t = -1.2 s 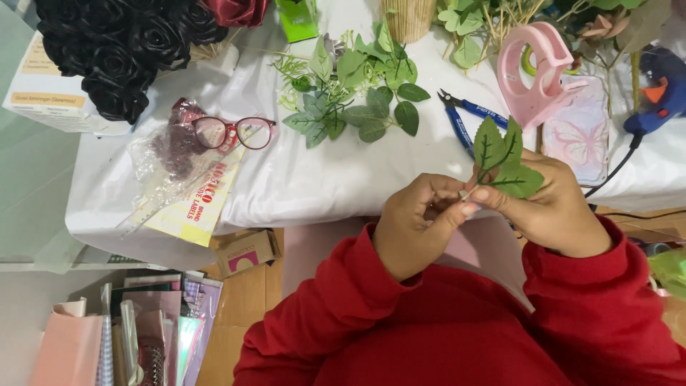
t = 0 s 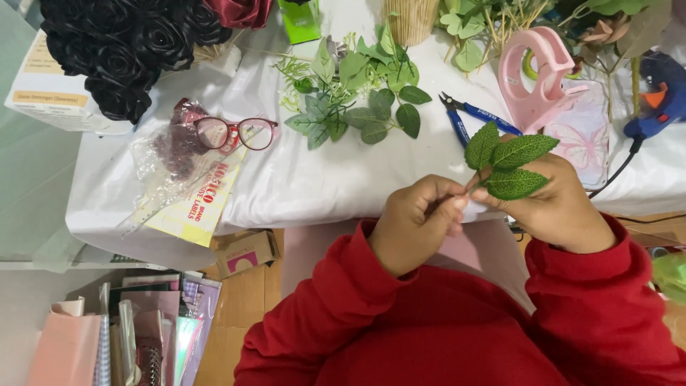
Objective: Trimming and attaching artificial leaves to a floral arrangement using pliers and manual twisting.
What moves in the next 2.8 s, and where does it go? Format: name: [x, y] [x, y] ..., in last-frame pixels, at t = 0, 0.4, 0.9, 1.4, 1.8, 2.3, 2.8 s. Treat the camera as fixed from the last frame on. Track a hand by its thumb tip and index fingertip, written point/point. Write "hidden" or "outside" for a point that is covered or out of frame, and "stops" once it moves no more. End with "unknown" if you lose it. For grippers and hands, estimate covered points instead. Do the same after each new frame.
green three-leaf artificial sprig on a thin stick: [503, 165] [488, 157] [482, 156] [487, 161] [481, 173] [503, 199] [466, 150]
left hand: [462, 204]/[463, 194] [449, 197]/[454, 197] [443, 199]/[449, 203] [453, 203]/[464, 210] [462, 219]/[472, 234] [461, 239]/[470, 250] [449, 210]/[453, 213]
right hand: [474, 196]/[475, 193] [470, 188]/[466, 183] [469, 190]/[474, 178] [464, 194]/[472, 148] [469, 212]/[468, 180] [477, 242]/[463, 151] [459, 207]/[449, 148]

